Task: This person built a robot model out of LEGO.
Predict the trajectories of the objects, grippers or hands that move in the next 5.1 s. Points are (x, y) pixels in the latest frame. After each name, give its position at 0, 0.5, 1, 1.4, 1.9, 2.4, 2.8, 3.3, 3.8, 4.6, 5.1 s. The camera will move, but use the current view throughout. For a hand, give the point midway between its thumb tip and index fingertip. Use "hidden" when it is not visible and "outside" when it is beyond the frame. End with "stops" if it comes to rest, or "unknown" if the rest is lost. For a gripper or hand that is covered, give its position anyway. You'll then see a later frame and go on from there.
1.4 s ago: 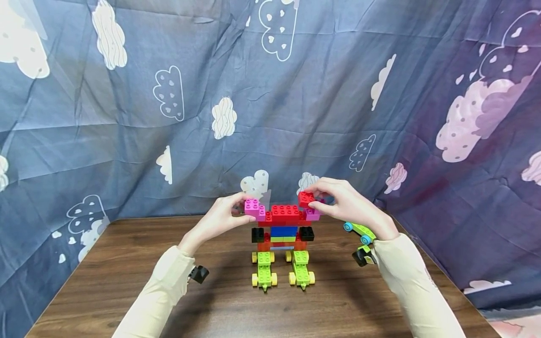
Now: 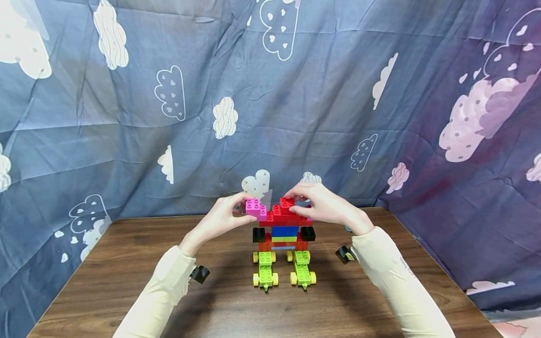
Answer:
right hand: (296, 205) (296, 206) (296, 208) (296, 208) (297, 210) (296, 207) (296, 206) (309, 203) (339, 203) (368, 246) (372, 258)

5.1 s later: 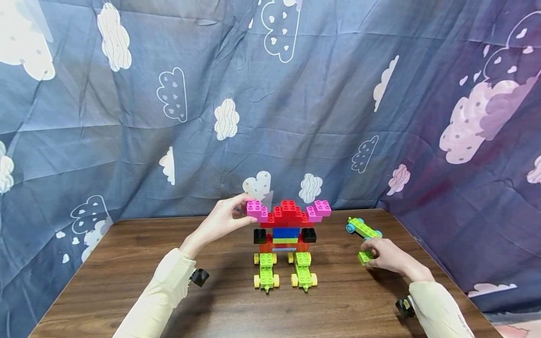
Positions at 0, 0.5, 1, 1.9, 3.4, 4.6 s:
small lime green square brick: (366, 257) (365, 259) (359, 248) (354, 207) (307, 193) (290, 200)
right hand: (373, 259) (373, 261) (367, 249) (363, 207) (315, 196) (299, 202)

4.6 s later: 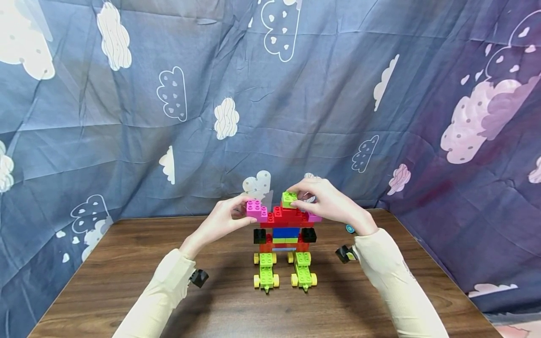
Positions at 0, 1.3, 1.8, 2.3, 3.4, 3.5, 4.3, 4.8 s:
right hand: (298, 202) (297, 203) (298, 206) (298, 206) (297, 204) (298, 204) (316, 195) (338, 191)

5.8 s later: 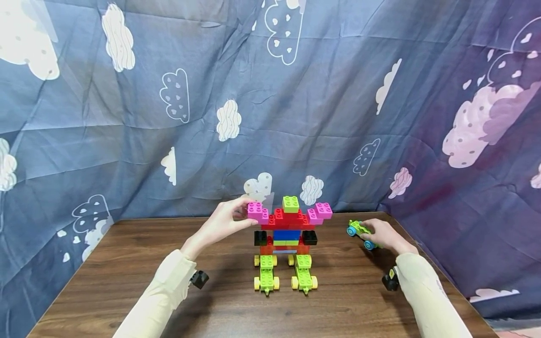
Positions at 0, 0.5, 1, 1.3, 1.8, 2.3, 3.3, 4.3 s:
lime green car base with blue wheels: (363, 232) (363, 238) (364, 242) (365, 245) (368, 249) (370, 243) (369, 200) (323, 187)
right hand: (369, 230) (373, 239) (373, 242) (373, 245) (376, 249) (378, 242) (377, 200) (330, 187)

